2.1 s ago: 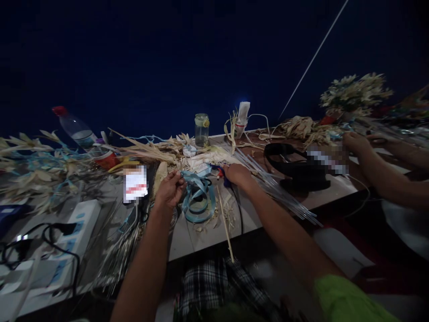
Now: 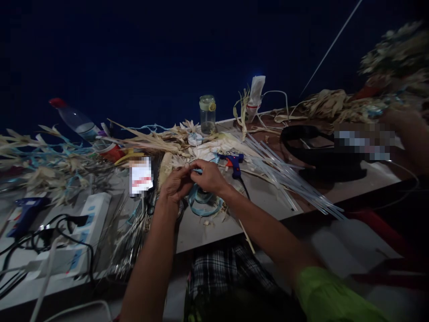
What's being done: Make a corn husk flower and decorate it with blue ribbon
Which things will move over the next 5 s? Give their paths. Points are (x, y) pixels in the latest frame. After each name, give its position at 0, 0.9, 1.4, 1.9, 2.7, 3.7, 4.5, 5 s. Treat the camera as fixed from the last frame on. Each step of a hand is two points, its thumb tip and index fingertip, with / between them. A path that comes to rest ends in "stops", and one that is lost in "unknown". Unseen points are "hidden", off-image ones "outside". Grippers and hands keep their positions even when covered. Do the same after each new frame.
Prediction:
left hand: (192, 166)/(191, 166) (186, 163)/(185, 161) (186, 165)/(187, 167) (189, 164)/(188, 168) (180, 160)/(178, 163) (191, 164)/(188, 169) (190, 166)/(189, 165) (191, 167)/(187, 169)
right hand: (193, 172)/(189, 171) (194, 169)/(195, 168) (193, 167)/(201, 169) (189, 174)/(192, 173) (199, 165)/(206, 164) (191, 175)/(189, 174) (190, 172)/(192, 169) (190, 174)/(192, 174)

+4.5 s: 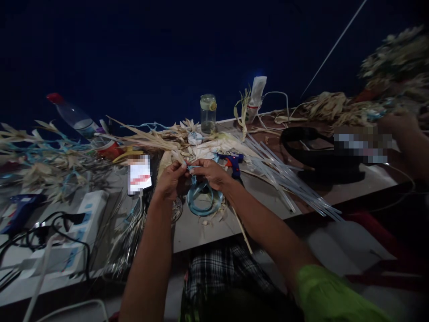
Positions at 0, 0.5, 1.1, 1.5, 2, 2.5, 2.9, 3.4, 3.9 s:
right hand: (189, 172)/(192, 168) (189, 173)/(191, 173) (190, 172)/(194, 172) (191, 170)/(192, 170) (192, 169)/(195, 169) (191, 175)/(198, 174) (194, 173)/(192, 175) (191, 170)/(195, 171) (193, 165)/(198, 167)

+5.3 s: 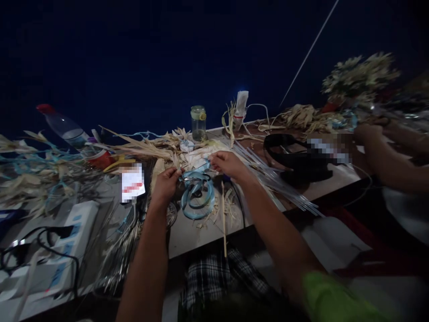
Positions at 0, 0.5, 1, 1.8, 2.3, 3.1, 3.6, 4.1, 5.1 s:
blue hot glue gun: (226, 177) (225, 167) (233, 158) (220, 166) (213, 171) (213, 171) (214, 169) (225, 162) (226, 174)
right hand: (210, 158)/(210, 163) (222, 171)/(230, 174) (232, 158)/(228, 162) (213, 177)/(210, 178) (209, 183)/(217, 189) (209, 182)/(216, 190) (210, 182)/(219, 190) (224, 160)/(219, 167) (214, 164)/(213, 168)

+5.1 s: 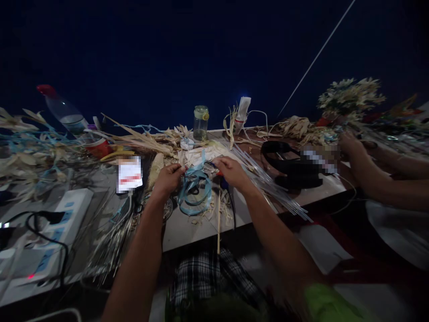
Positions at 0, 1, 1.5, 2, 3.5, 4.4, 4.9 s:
corn husk flower on wire stem: (181, 162) (184, 164) (182, 165) (184, 167) (179, 161) (190, 164) (186, 165)
left hand: (186, 168)/(186, 172) (188, 170)/(184, 177) (186, 170)/(182, 175) (188, 165)/(187, 172) (188, 167)/(184, 170) (193, 173)/(191, 176) (191, 173)/(187, 177)
right hand: (215, 162)/(213, 166) (190, 173)/(192, 179) (189, 177)/(187, 178) (193, 173)/(190, 175) (200, 168)/(198, 165) (194, 175)/(197, 179) (191, 179)/(191, 178)

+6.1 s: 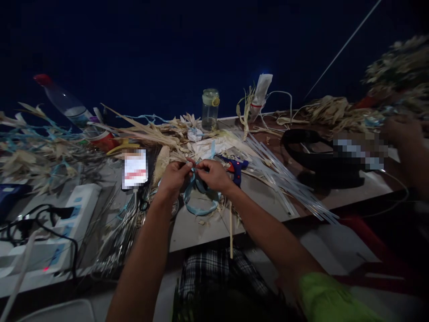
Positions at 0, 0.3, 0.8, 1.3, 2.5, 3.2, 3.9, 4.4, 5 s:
right hand: (198, 171)/(196, 172) (195, 175)/(197, 175) (193, 179)/(193, 175) (199, 176)/(194, 173) (194, 173)/(198, 177) (199, 171)/(198, 174) (197, 169)/(201, 172) (203, 163)/(204, 168) (215, 150)/(212, 147)

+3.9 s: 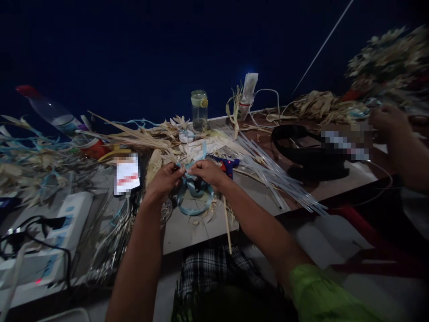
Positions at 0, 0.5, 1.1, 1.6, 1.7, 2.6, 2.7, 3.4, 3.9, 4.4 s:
right hand: (187, 171)/(191, 174) (193, 165)/(194, 170) (202, 152)/(201, 148) (195, 153)/(194, 154) (191, 158)/(189, 156) (228, 149)/(228, 141) (226, 150)/(226, 142) (196, 134)/(192, 133) (193, 135)/(191, 136) (186, 124)/(182, 125)

